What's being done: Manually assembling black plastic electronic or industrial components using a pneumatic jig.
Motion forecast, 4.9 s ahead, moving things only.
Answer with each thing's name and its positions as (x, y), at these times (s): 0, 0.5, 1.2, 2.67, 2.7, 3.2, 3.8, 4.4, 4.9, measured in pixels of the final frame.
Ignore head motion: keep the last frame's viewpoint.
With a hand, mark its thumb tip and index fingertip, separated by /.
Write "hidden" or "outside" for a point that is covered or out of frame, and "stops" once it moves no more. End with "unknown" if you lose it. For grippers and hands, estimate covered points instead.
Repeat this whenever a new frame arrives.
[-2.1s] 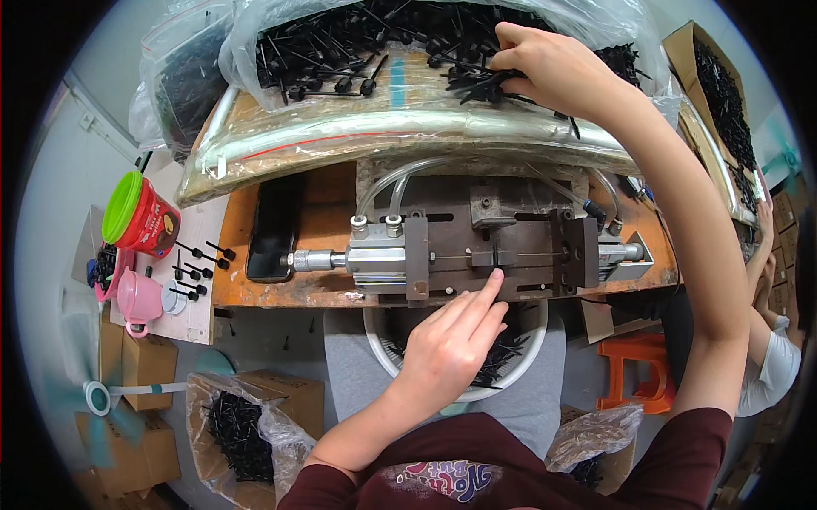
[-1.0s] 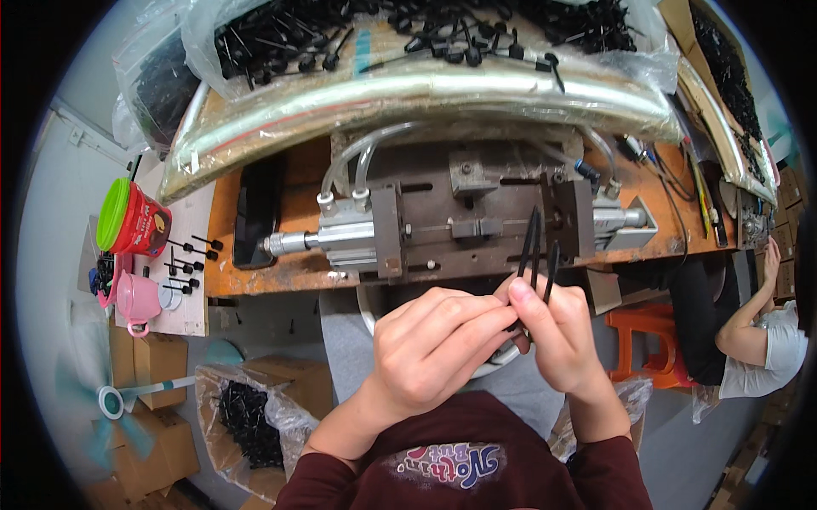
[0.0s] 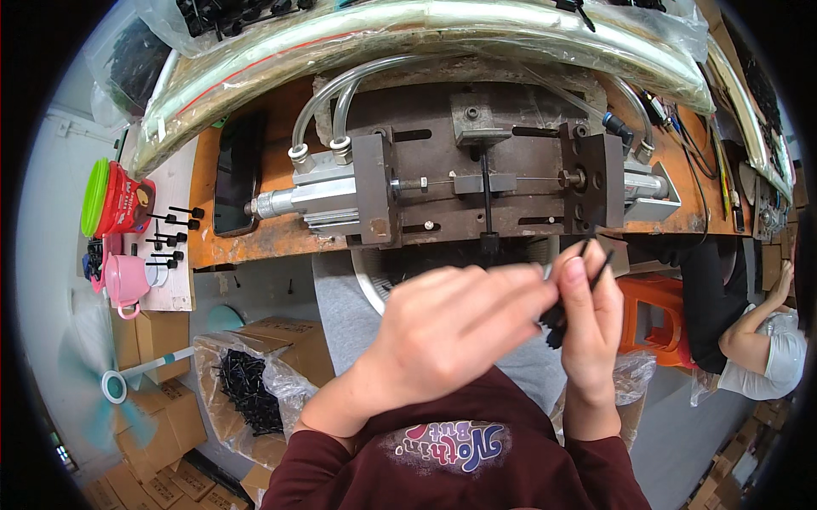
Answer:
bunch of black plastic stems: hidden hidden hidden outside outside outside outside outside (575, 182)
black plastic stem with cap: hidden (487, 181) (485, 202) hidden hidden hidden hidden hidden hidden
black plastic stem with cap: hidden (573, 302) (567, 318) (504, 176) (494, 175) (501, 224) hidden hidden hidden
left hand: (528, 325)/(545, 291) (481, 267)/(488, 243) (535, 338)/(558, 315) (497, 264)/(494, 240) (498, 264)/(496, 241) (500, 317)/(495, 292) (508, 348)/(512, 309) (499, 289)/(508, 239) (487, 353)/(505, 312)
right hand: (577, 257)/(557, 281) (584, 252)/(545, 291) (592, 236)/(565, 293) outside outside outside outside outside (586, 228)/(584, 180)

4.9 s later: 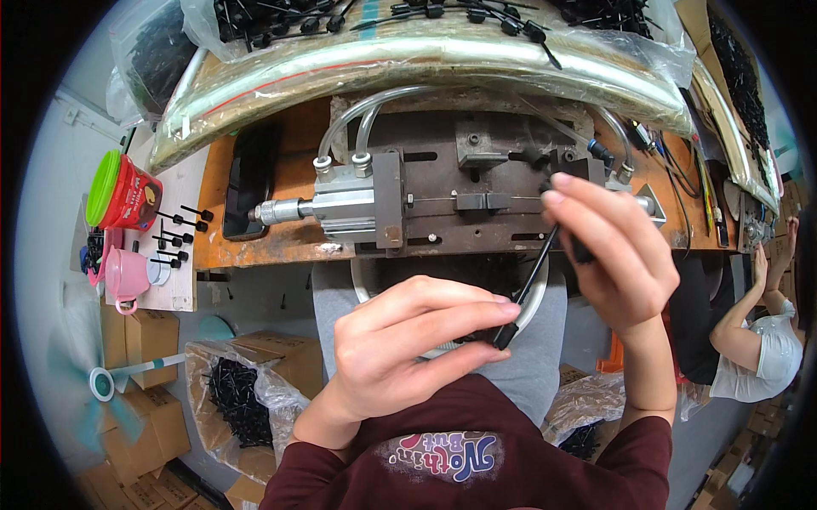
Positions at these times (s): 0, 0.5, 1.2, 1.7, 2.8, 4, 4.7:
bunch of black plastic stems: (559, 198) (596, 252) (598, 253) (588, 270) hidden hidden hidden
black plastic stem with cap: (527, 287) (484, 193) hidden hidden hidden hidden hidden
black plastic stem with cap: hidden hidden (499, 241) (481, 190) hidden hidden hidden
black plastic stem with cap: hidden hidden hidden hidden (548, 264) (482, 210) (488, 216)
left hand: (484, 349)/(501, 307) (481, 273)/(485, 248) (498, 318)/(502, 283) (485, 271)/(486, 246) (473, 291)/(487, 265) (412, 13)/outside (429, 124)/(446, 77)
right hand: (570, 237)/(567, 196) (601, 256)/(630, 233) (607, 246)/(618, 228) (588, 270)/(608, 246) (587, 251)/(581, 224) (500, 281)/(496, 260) (531, 130)/(552, 104)

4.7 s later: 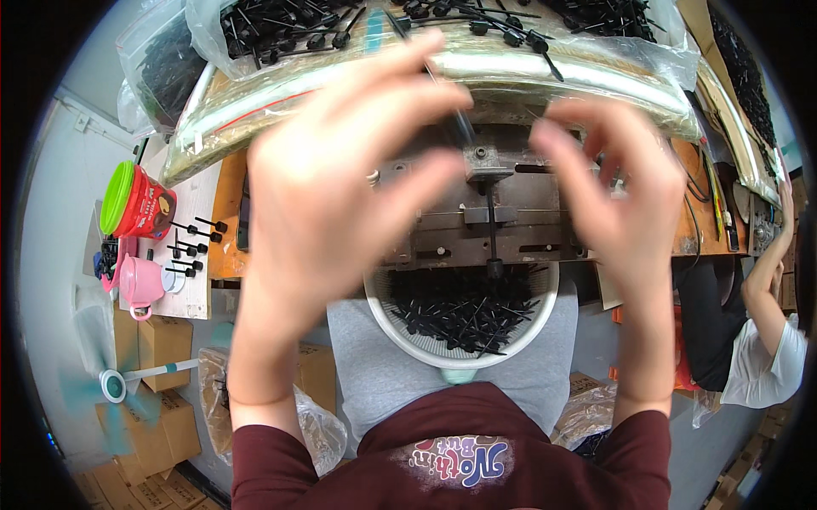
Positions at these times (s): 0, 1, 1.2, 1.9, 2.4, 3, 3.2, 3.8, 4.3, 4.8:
bunch of black plastic stems: hidden (571, 35) (558, 102) (639, 273) (632, 293) (616, 285) (570, 293) (579, 302) (582, 314) (589, 320)
black plastic stem with cap: (437, 87) (489, 205) (490, 204) (490, 221) (490, 209) (489, 233) hidden hidden hidden hidden
black plastic stem with cap: hidden hidden hidden (594, 332) (585, 346) (569, 307) (525, 273) (488, 240) (489, 200) (491, 214)
left hand: (434, 141)/(448, 94) (496, 282)/(497, 260) (495, 283)/(495, 259) (485, 305)/(494, 276) (487, 286)/(493, 262) (525, 357)/(552, 328) (528, 334)/(550, 297) (469, 300)/(500, 269) (483, 275)/(500, 247) (495, 305)/(514, 267)
right hand: (536, 143)/(557, 116) (561, 42)/(572, 30) (578, 121)/(582, 98) (664, 231)/(638, 234) (675, 250)/(644, 258) (669, 253)/(640, 251) (605, 259)/(574, 268) (600, 283)/(570, 287) (604, 289)/(574, 301) (615, 301)/(574, 304)

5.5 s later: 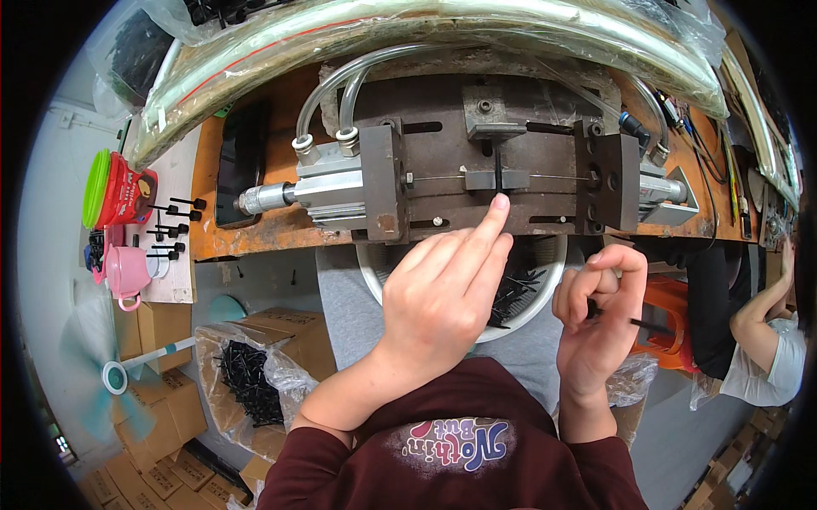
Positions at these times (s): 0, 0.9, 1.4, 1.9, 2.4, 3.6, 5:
black plastic stem with cap: (628, 319) (501, 202) (502, 164) (500, 162) hidden hidden hidden
left hand: (493, 261)/(496, 238) (495, 286)/(501, 248) (501, 259)/(503, 235) (501, 255)/(504, 234) (527, 488)/(518, 431) unknown
right hand: (640, 290)/(593, 269) outside outside outside outside outside outside

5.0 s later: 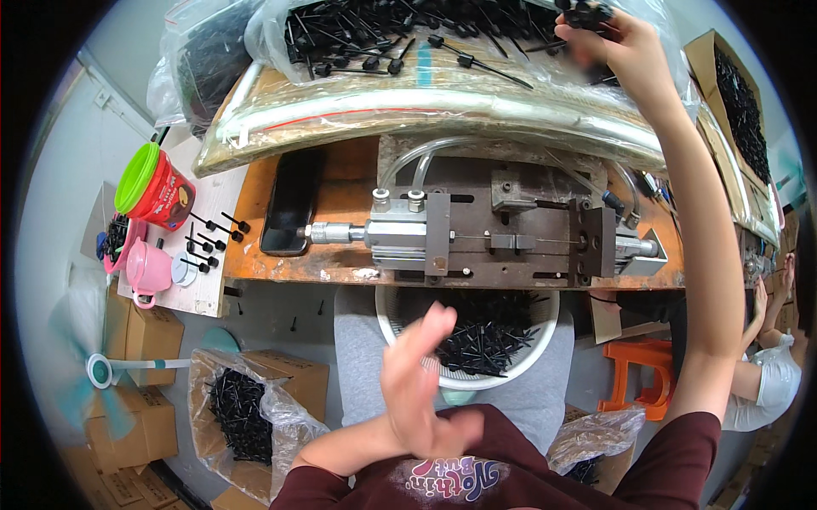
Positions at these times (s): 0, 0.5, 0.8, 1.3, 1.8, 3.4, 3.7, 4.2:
bunch of black plastic stems: (585, 18) (547, 284) (596, 285) (623, 290) (607, 304) (576, 306) (611, 303) (615, 306)
black plastic stem with cap: hidden (526, 323) (520, 278) (519, 232) (520, 251) hidden hidden hidden
black plastic stem with cap: hidden hidden hidden hidden (550, 304) (523, 243) hidden hidden
black plastic stem with cap: hidden hidden hidden hidden hidden (560, 289) (525, 269) (517, 232)
left hand: (478, 385)/(455, 332) (514, 355)/(527, 303) (510, 338)/(520, 310) (510, 303)/(516, 281) (519, 339)/(529, 285) (556, 346)/(573, 325) (522, 331)/(533, 294) (516, 304)/(517, 282)
right hand: (563, 37)/(578, 39) (541, 305)/(537, 269) (579, 279)/(585, 258) (619, 296)/(629, 281) (621, 302)/(610, 294) (567, 312)/(568, 291) (607, 303)/(605, 285) (619, 304)/(611, 294)

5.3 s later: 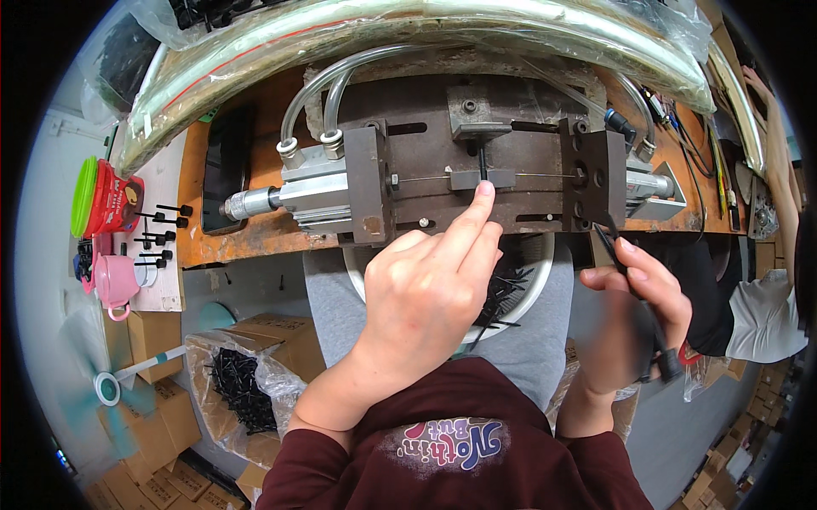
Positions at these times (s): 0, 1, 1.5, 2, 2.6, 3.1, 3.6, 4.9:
bunch of black plastic stems: (641, 306) (605, 305) (564, 302) (560, 301) (600, 293) hidden hidden hidden
black plastic stem with cap: (483, 168) (482, 170) (484, 200) hidden hidden hidden hidden hidden
black plastic stem with cap: hidden hidden hidden (520, 263) (483, 167) hidden hidden hidden
black plastic stem with cap: hidden hidden hidden hidden hidden (524, 249) (483, 167) hidden
black plastic stem with cap: hidden hidden hidden hidden hidden (582, 263) (618, 264) (489, 193)
left hand: (489, 257)/(485, 233) (489, 263)/(492, 232) (531, 367)/(542, 305) (512, 339)/(517, 294) (486, 261)/(485, 232) (512, 325)/(524, 291) (490, 259)/(489, 231) outside
right hand: (606, 287)/(638, 273) (571, 275)/(612, 281) (547, 285)/(556, 242) (547, 272)/(557, 226) (585, 262)/(610, 239) (558, 262)/(599, 213) (576, 308)/(637, 229) (486, 282)/(488, 262)

